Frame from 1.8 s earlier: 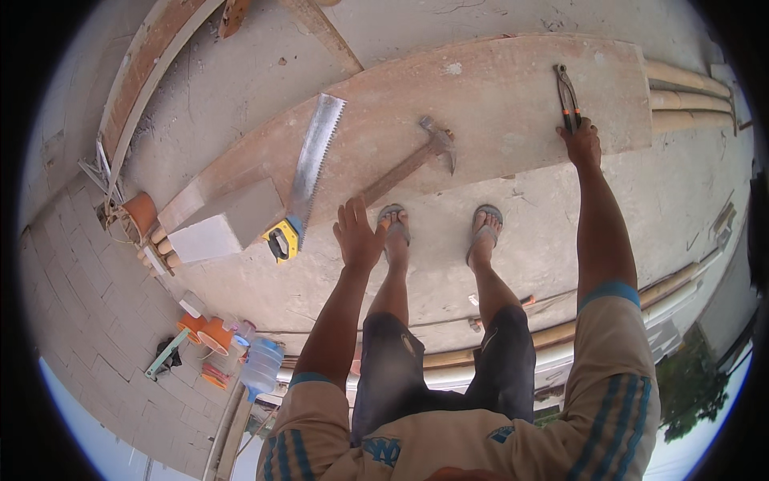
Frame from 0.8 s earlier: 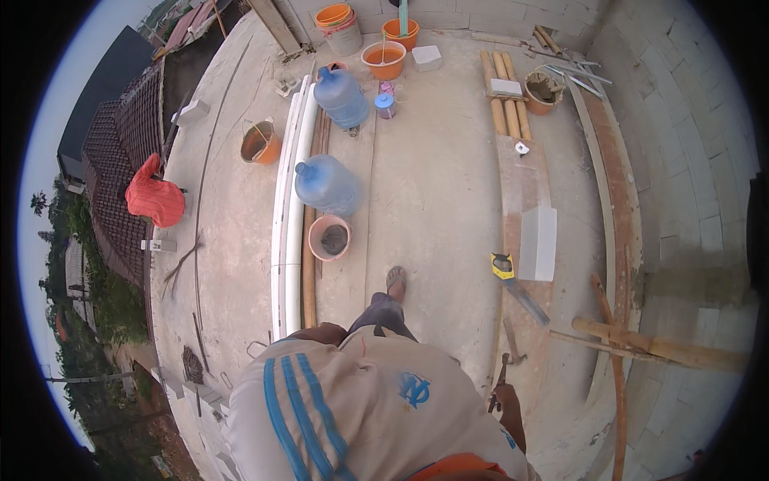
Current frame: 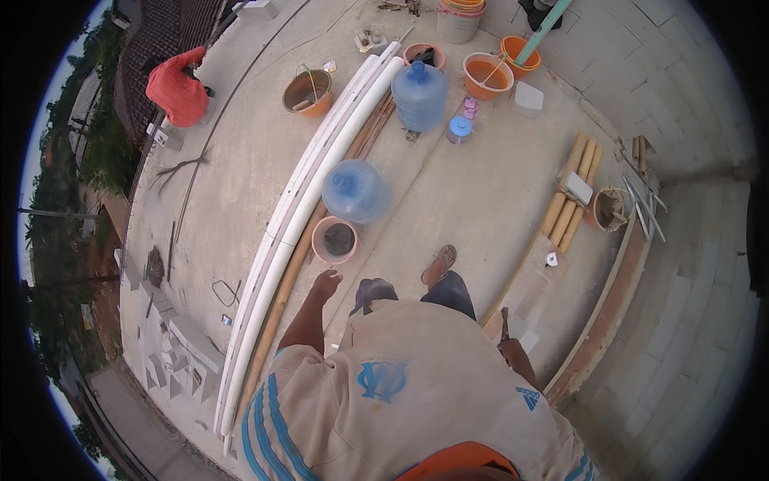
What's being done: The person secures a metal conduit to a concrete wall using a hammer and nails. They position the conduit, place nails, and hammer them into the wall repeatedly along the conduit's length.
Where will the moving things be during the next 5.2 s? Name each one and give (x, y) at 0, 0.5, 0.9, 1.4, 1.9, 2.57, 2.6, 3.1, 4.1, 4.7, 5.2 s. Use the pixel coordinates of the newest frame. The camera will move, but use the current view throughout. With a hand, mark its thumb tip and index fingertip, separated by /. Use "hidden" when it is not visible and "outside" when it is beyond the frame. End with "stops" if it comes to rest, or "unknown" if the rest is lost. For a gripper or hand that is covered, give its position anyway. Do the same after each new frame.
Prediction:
steel pincers with black and orange handles: (505, 329) (542, 219) (550, 220) (563, 205) (562, 193) (553, 171) (551, 168) (513, 87) (357, 47) (358, 30) (377, 3)
large blue water jug: (419, 96) (419, 96) (419, 96) (413, 100) (399, 117) (380, 150) (380, 150) (383, 139) stops
left hand: (340, 278)/(335, 273) (376, 216)/(367, 213) (415, 97)/(398, 85) (419, 82)/(411, 76) (401, 103)/(387, 102) (381, 141)/(367, 139) (380, 141)/(366, 139) (456, 95)/(449, 102) (365, 62)/(364, 68) (367, 42)/(368, 48) (386, 11)/(389, 18)
right hand: (498, 349)/(500, 349) (537, 240)/(537, 240) (547, 236)/(546, 237) (566, 222)/(565, 224) (564, 209)/(563, 211) (558, 184)/(556, 187) (556, 181)/(554, 184) (523, 107)/(523, 110) (515, 55)/(516, 63) (471, 5)/(474, 11) outside

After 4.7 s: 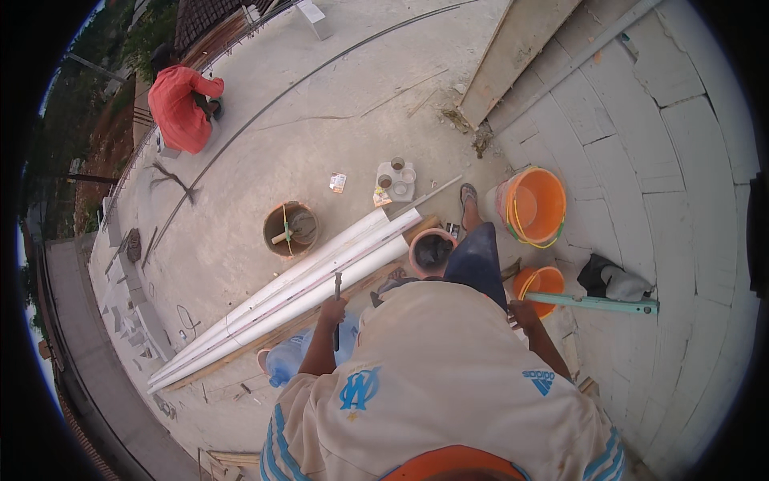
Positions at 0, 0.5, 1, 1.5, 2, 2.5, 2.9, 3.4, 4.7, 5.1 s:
steel pincers with black and orange handles: (338, 296) (384, 264) (378, 214) (416, 204) (463, 170) (453, 149) (445, 127) (448, 127) (419, 179) (363, 161)
white block tray with glasses and coffee sachet: (394, 182) (394, 182) (394, 182) (394, 182) (394, 182) (394, 182) (394, 182) (394, 182) (391, 180) (337, 167)
left hand: (347, 298)/(344, 305) (397, 264)/(393, 277) (391, 209)/(389, 224) (414, 196)/(421, 206) (453, 170)/(457, 167) (445, 148)/(446, 146) (437, 128)/(437, 124) (439, 127)/(441, 124) (415, 177)/(415, 182) (356, 163)/(359, 165)
right hand: (509, 307)/(506, 310) (565, 195)/(563, 199) (541, 158)/(537, 159) (425, 31)/(425, 32) (318, 80)/(320, 81) (338, 144)/(339, 137) (329, 150)/(331, 145) (329, 132)/(330, 123) (368, 188)/(376, 185) (312, 174)/(324, 169)

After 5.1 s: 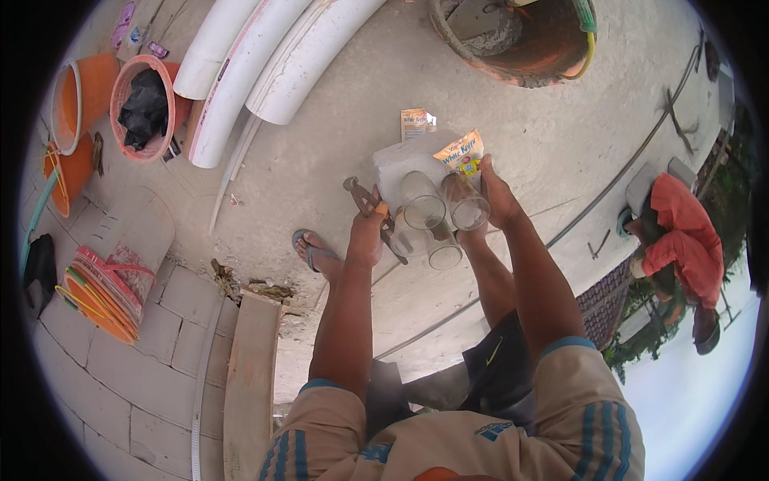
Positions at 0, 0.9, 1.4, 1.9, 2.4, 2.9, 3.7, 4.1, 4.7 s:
steel pincers with black and orange handles: (373, 209) (514, 135) (410, 268) outside outside (188, 464) (181, 471) (180, 469) (195, 457)
white block tray with glasses and coffee sachet: (428, 186) (559, 119) (557, 117) (557, 117) hidden hidden hidden hidden hidden
left hand: (385, 205)/(381, 190) (526, 127)/(515, 118) (422, 256)/(419, 255) outside/(465, 479) (323, 446)/(325, 433) (291, 456)/(293, 443) outside (342, 466)/(345, 456) outside/(287, 470)
right hand: (485, 158)/(458, 167) (584, 82)/(564, 92) (568, 262)/(563, 263) outside outside outside/(216, 472) outside/(183, 465) (190, 475)/(172, 465) (205, 467)/(193, 452)

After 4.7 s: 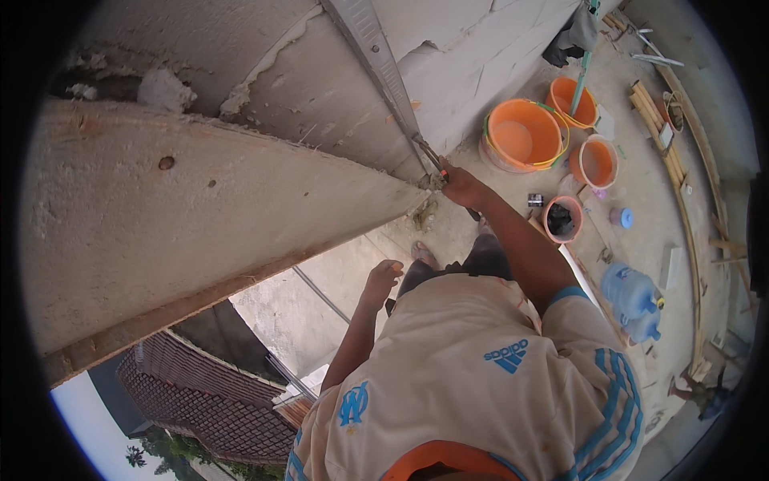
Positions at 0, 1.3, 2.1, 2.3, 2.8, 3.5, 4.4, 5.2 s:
left hand: (398, 267)/(401, 266) (454, 196)/(458, 207) (443, 191)/(456, 201) (444, 186)/(460, 197) (453, 185)/(468, 185) (454, 180)/(470, 182) (449, 184)/(466, 188) (449, 182)/(466, 187)
right hand: (446, 190)/(442, 165) (437, 182)/(432, 183) (437, 182)/(435, 185) (435, 175)/(437, 177) (439, 171)/(440, 172) (449, 170)/(447, 174) (449, 173)/(437, 170) (447, 169)/(439, 170)

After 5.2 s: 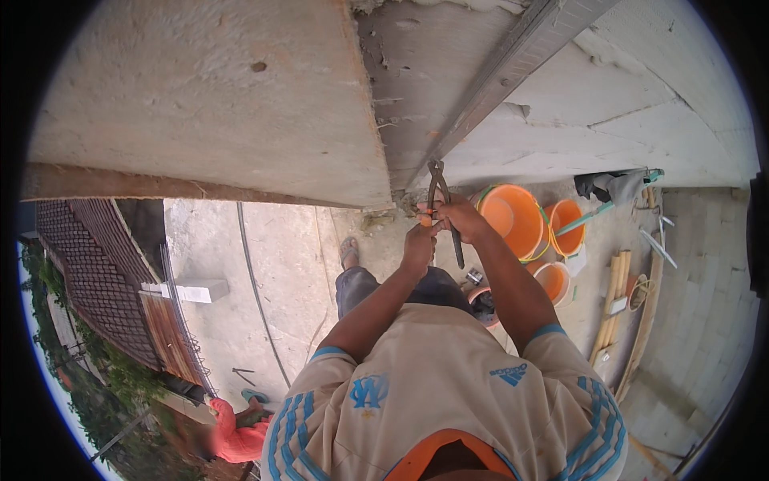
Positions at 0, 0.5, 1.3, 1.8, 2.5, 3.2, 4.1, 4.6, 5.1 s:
steel pincers with black and orange handles: (440, 196) (443, 198) (433, 199) (432, 220) (473, 295) (438, 294) (424, 262) (423, 208) (416, 215)
steel nail: hidden hidden (426, 148) (429, 166) hidden hidden hidden hidden hidden
left hand: (427, 218)/(437, 233) (433, 229)/(423, 231) (444, 143)/(447, 140) (446, 144)/(448, 142) (464, 238)/(465, 237) (437, 227)/(442, 231) (351, 270)/(352, 270) (411, 187)/(408, 187) (407, 172)/(400, 172)
right hand: (434, 207)/(426, 201) (436, 202)/(430, 200) (426, 208)/(418, 205) (428, 226)/(419, 221) (466, 308)/(462, 304) (433, 322)/(431, 302) (417, 284)/(418, 273) (424, 224)/(421, 209) (416, 224)/(408, 219)

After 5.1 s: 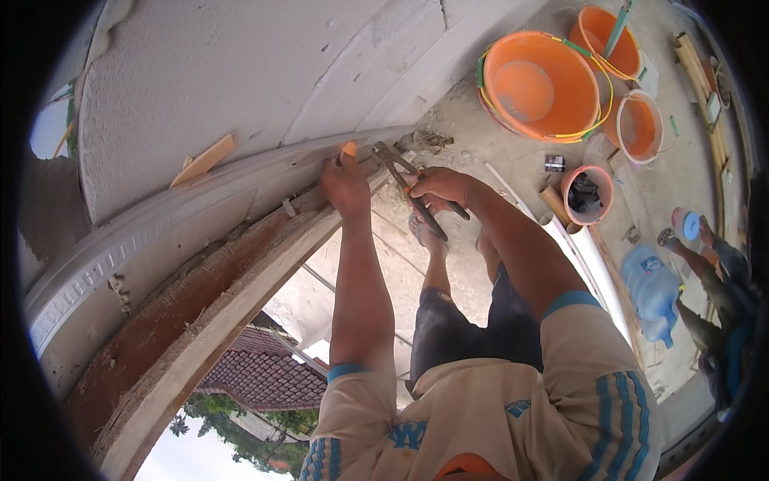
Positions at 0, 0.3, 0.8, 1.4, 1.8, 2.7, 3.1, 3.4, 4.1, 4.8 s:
steel pincers with black and orange handles: (408, 182) (406, 168) (410, 188) (505, 261) (518, 276) (475, 344) (473, 376) hidden hidden hidden
steel nail: hidden hidden (374, 147) (468, 214) (491, 235) hidden hidden hidden hidden hidden
left hand: (346, 152)/(344, 155) (346, 152)/(344, 154) (347, 151)/(346, 155) (354, 145)/(341, 156) (352, 128)/(345, 159) (387, 297)/(403, 291) (314, 311)/(311, 280) (342, 318)/(346, 316) (283, 362)/(303, 341) unknown
right hand: (416, 194)/(404, 192) (422, 189)/(418, 179) (418, 206)/(411, 197) (505, 279)/(504, 278) (521, 303)/(522, 303) (500, 377)/(480, 357) (490, 406)/(483, 371) unknown

